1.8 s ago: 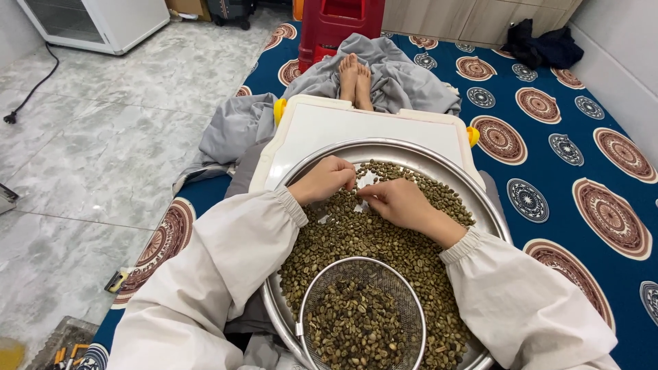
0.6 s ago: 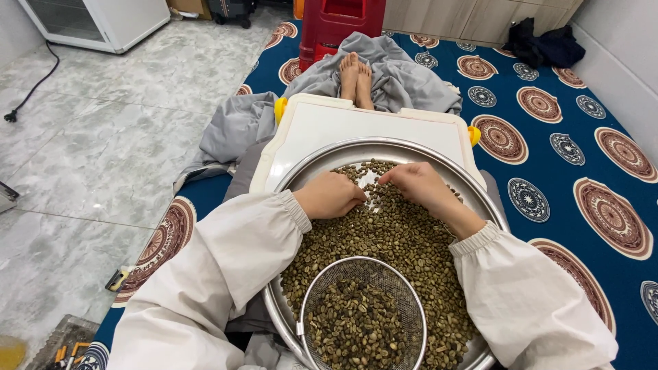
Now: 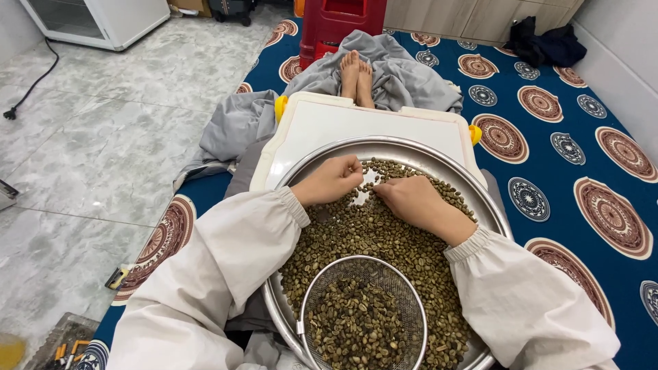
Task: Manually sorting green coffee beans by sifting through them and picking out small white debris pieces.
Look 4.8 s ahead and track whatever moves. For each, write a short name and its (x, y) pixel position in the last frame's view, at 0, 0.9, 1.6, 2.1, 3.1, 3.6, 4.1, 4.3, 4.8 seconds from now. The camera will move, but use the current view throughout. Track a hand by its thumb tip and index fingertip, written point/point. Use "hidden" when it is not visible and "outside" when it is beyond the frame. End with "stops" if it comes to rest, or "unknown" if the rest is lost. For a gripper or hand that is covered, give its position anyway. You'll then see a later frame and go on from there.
left hand: (359, 180)/(358, 181) (352, 181)/(358, 191) (359, 194)/(365, 192) (360, 192)/(362, 185) (345, 176)/(347, 184) (339, 200)/(342, 201) (341, 197)/(344, 197) (345, 201)/(347, 200) (354, 194)/(352, 190)
right hand: (384, 191)/(376, 189) (378, 195)/(375, 189) (407, 169)/(397, 165) (389, 180)/(382, 176) (407, 170)/(401, 168) (362, 207)/(355, 202) (366, 203)/(367, 197) (390, 172)/(385, 177) (372, 195)/(364, 189)

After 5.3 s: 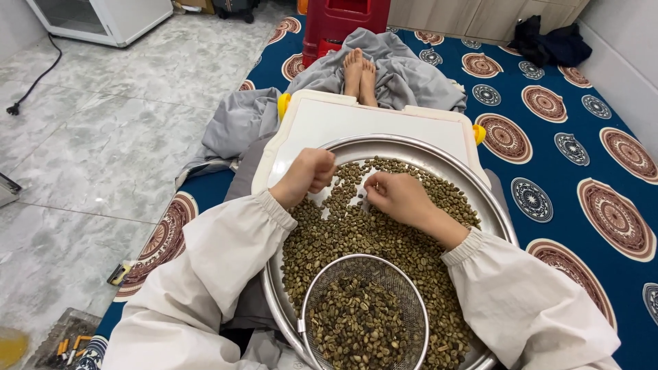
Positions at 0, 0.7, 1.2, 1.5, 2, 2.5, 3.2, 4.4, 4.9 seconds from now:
left hand: (331, 160)/(316, 166) (351, 209)/(349, 210) (347, 192)/(348, 188) (346, 194)/(346, 191) (345, 200)/(345, 198) (344, 203)/(344, 201) (346, 208)/(345, 205) (342, 224)/(341, 221) (338, 187)/(340, 185)
right hand: (370, 192)/(368, 189) (380, 200)/(377, 195) (387, 192)/(384, 186) (370, 219)/(363, 214) (374, 212)/(370, 210) (369, 218)/(371, 214) (394, 179)/(385, 188) (366, 214)/(360, 212) (357, 227)/(350, 226)

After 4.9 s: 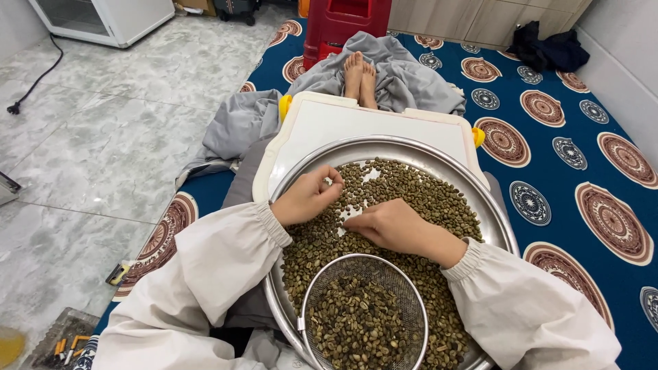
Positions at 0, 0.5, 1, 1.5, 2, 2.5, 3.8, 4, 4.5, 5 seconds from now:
left hand: (338, 188)/(340, 186) (323, 186)/(326, 189) (345, 219)/(350, 213) (339, 226)/(341, 224) (335, 187)/(333, 195) (336, 216)/(336, 220) (314, 191)/(315, 189) (323, 196)/(315, 203) (337, 206)/(347, 205) (339, 217)/(347, 217)
right hand: (357, 228)/(349, 227) (360, 222)/(354, 218) (354, 227)/(358, 222) (385, 189)/(376, 195) (359, 226)/(355, 223) (394, 181)/(389, 182) (371, 201)/(364, 210) (373, 223)/(367, 219) (369, 221)/(370, 217) (408, 167)/(402, 173)

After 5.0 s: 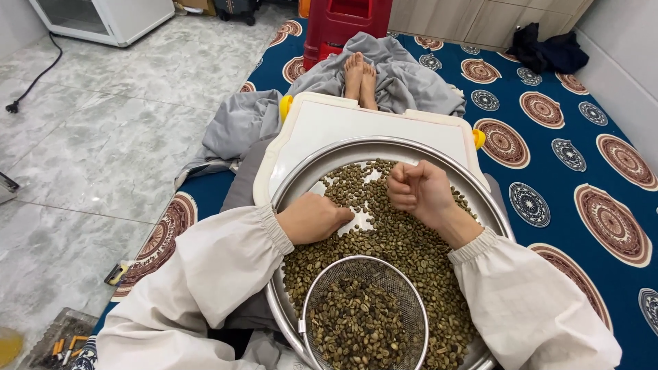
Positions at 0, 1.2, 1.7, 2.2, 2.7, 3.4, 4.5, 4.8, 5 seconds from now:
left hand: (339, 217)/(347, 217) (324, 180)/(325, 183) (347, 200)/(351, 200) (353, 206)/(346, 203) (346, 184)/(342, 184) (360, 206)/(363, 203) (367, 209)/(373, 208) (369, 212)/(368, 213) (371, 212)/(367, 210)
right hand: (409, 168)/(402, 174) (384, 173)/(374, 181) (373, 191)/(370, 193) (382, 208)/(374, 203) (373, 202)/(373, 198) (384, 204)/(381, 200) (411, 178)/(405, 176) (411, 180)/(399, 182) (404, 185)/(391, 187)

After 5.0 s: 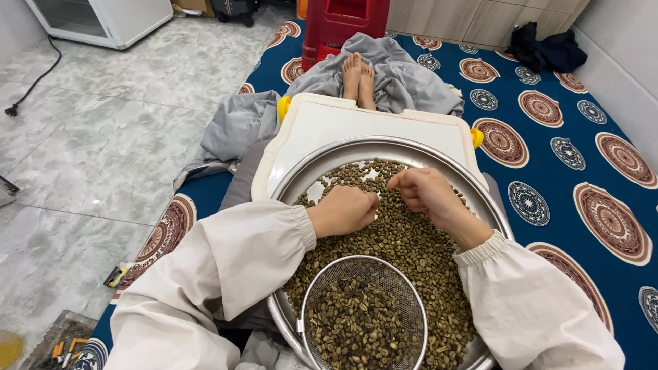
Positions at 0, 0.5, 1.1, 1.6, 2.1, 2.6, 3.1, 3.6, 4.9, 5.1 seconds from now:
left hand: (370, 211)/(367, 210) (353, 193)/(346, 195) (357, 221)/(364, 224) (366, 230)/(365, 231) (358, 212)/(357, 213) (355, 214)/(352, 212) (352, 213)/(350, 215) (360, 222)/(358, 221) (346, 190)/(349, 192) (361, 208)/(360, 221)
right hand: (403, 184)/(390, 186) (382, 227)/(376, 225) (386, 204)/(380, 202) (404, 191)/(396, 196) (383, 220)/(373, 219) (385, 218)/(378, 217) (381, 222)/(375, 219) (378, 223)/(375, 220) (374, 218)/(372, 216) (379, 205)/(373, 202)

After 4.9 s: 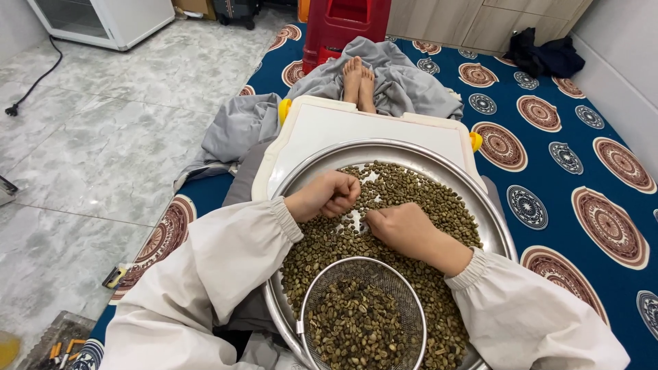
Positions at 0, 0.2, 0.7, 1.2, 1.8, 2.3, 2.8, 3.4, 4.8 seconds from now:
left hand: (347, 191)/(350, 193) (361, 209)/(360, 222) (359, 213)/(356, 210) (354, 184)/(349, 190) (349, 177)/(349, 184) (337, 170)/(339, 179) (345, 174)/(335, 186) (356, 186)/(349, 206) (367, 215)/(370, 215)
right hand: (374, 220)/(372, 217) (379, 206)/(374, 203) (416, 179)/(409, 176) (376, 212)/(372, 208) (370, 218)/(368, 208) (390, 200)/(381, 206) (366, 232)/(359, 228) (371, 222)/(364, 220) (434, 156)/(432, 167)

